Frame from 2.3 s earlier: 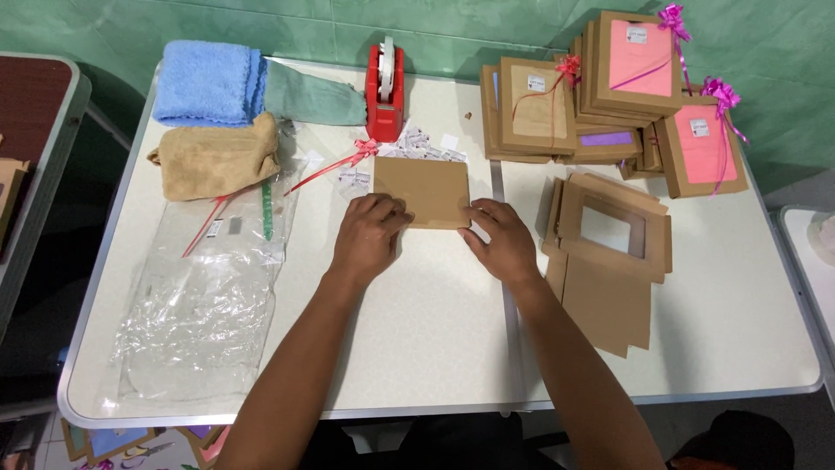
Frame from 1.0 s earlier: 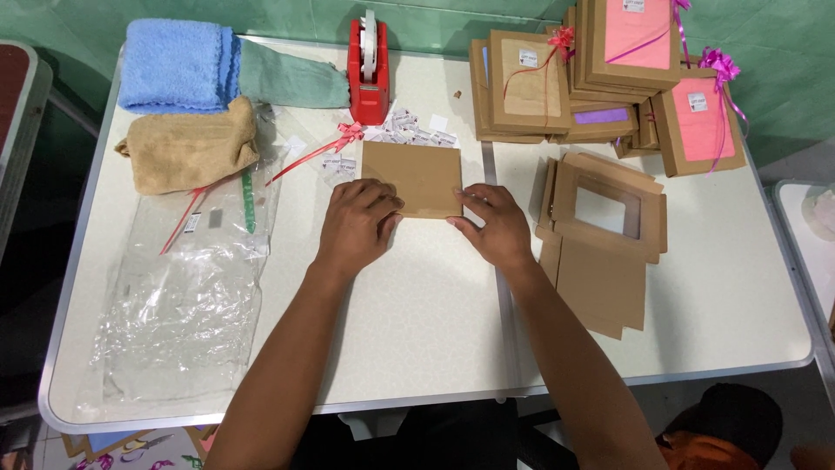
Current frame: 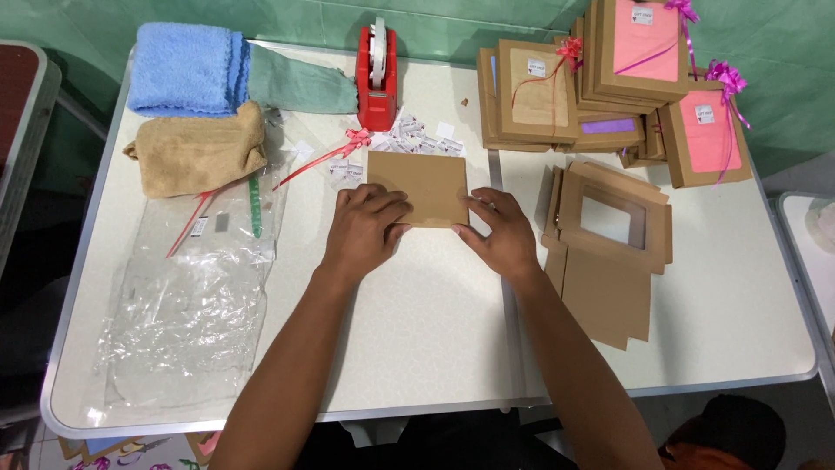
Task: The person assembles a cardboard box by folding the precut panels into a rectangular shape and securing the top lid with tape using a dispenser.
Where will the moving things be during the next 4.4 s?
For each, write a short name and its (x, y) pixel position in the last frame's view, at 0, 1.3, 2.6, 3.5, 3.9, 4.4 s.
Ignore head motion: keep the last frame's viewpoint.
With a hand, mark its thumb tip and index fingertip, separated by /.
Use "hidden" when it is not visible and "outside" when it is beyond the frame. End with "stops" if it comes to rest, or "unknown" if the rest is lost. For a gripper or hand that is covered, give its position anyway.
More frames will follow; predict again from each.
left hand: (406, 225)/(409, 211) (411, 225)/(408, 224) (416, 222)/(416, 221) (396, 218)/(398, 173) (406, 229)/(409, 196) (415, 224)/(415, 216)
right hand: (460, 226)/(464, 201) (394, 92)/(394, 94) (472, 186)/(467, 182) (486, 193)/(477, 178) (470, 193)/(462, 185) (415, 101)/(411, 100)

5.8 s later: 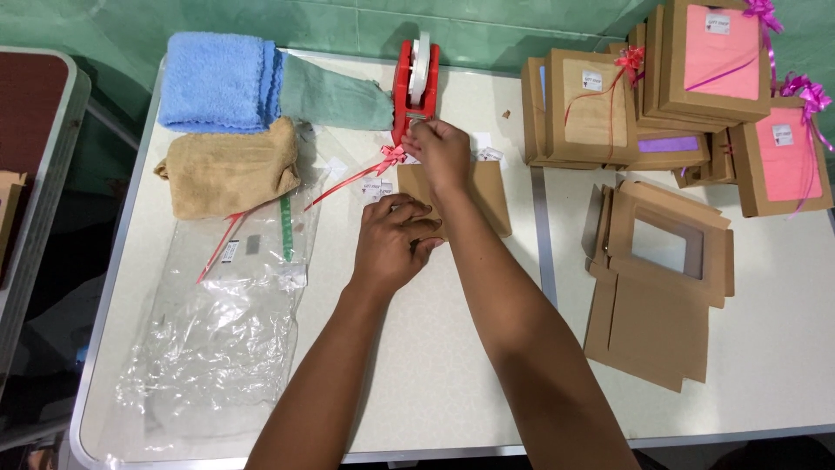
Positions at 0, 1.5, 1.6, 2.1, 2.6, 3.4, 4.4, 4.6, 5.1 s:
piece of clear tape: hidden hidden hidden (433, 140) (443, 229) (435, 241) (440, 235) stops
right hand: (413, 125)/(410, 130) (423, 124)/(418, 133) (425, 126)/(420, 133) (431, 132)/(425, 128) (452, 234)/(449, 226) (438, 249)/(434, 241) (442, 236)/(439, 220) (454, 229)/(465, 190) (444, 240)/(442, 225)

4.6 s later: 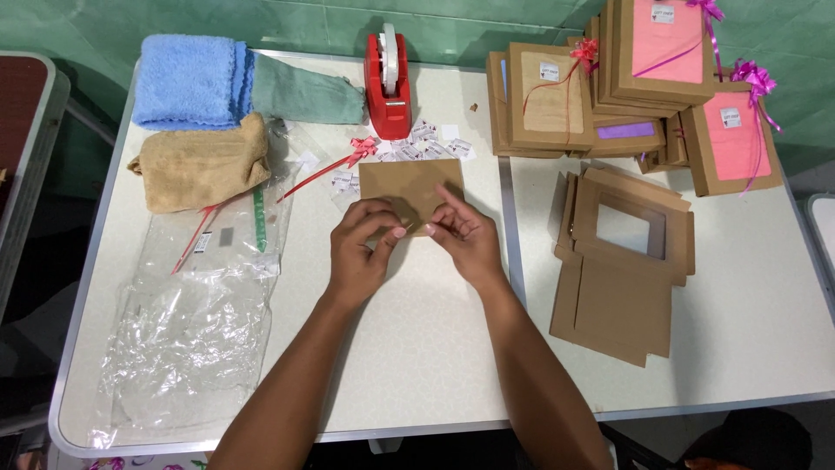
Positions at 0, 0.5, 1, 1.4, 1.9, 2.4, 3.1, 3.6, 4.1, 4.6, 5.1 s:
piece of clear tape: (414, 228) (410, 233) (411, 232) (415, 232) (448, 205) (474, 197) (452, 216) stops
left hand: (401, 225)/(401, 231) (407, 229)/(406, 234) (404, 225)/(401, 225) (406, 224)/(405, 221) (410, 238)/(410, 212) (411, 240)/(414, 228) (411, 231)/(413, 222) (421, 232)/(424, 220) (409, 225)/(415, 227) (424, 233)/(434, 225) (420, 226)/(425, 228)
right hand: (427, 227)/(437, 189) (416, 238)/(414, 223) (421, 232)/(423, 238) (425, 233)/(433, 243) (458, 215)/(458, 221) (482, 205)/(477, 209) (461, 221)/(456, 221) (458, 224)/(451, 223) stops

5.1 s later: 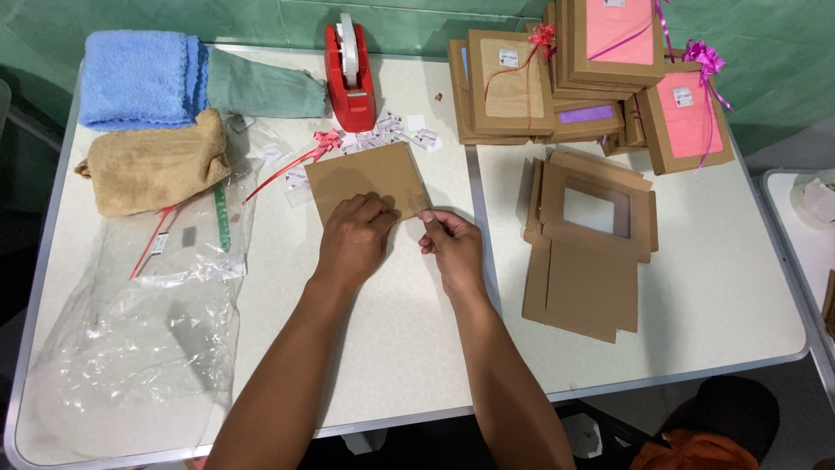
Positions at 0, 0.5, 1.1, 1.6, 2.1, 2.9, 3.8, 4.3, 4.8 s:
left hand: (390, 217)/(395, 219) (392, 215)/(406, 203) (389, 220)/(405, 213) (376, 228)/(399, 216) (371, 233)/(396, 217) (387, 220)/(395, 196) (388, 223)/(403, 204) stops

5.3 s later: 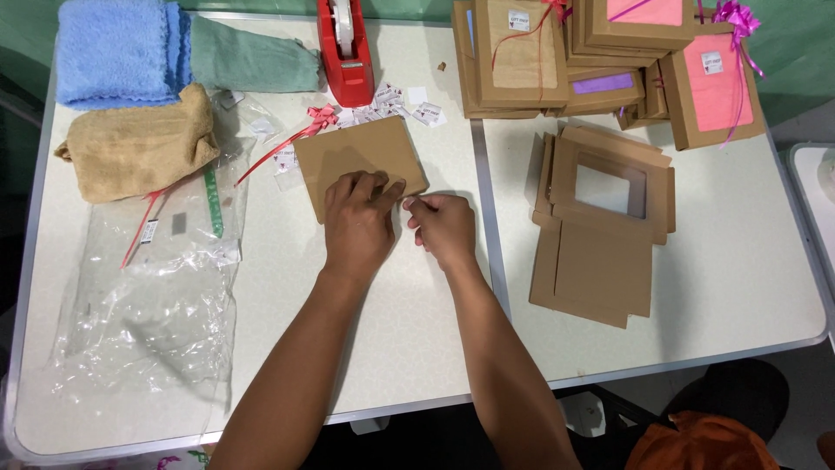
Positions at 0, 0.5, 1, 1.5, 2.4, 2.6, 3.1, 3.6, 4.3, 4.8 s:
left hand: (383, 204)/(401, 190) (386, 204)/(403, 189) (395, 202)/(401, 189) (396, 201)/(401, 189) (404, 204)/(399, 191) (405, 203)/(399, 193) (404, 206)/(397, 193) stops
right hand: (411, 203)/(408, 207) (413, 200)/(410, 207) (410, 200)/(409, 209) (411, 204)/(414, 211) (428, 185)/(427, 191) (428, 185)/(426, 191) (425, 193)/(421, 184) (416, 203)/(408, 203) (418, 200)/(404, 197) (419, 197)/(403, 188)

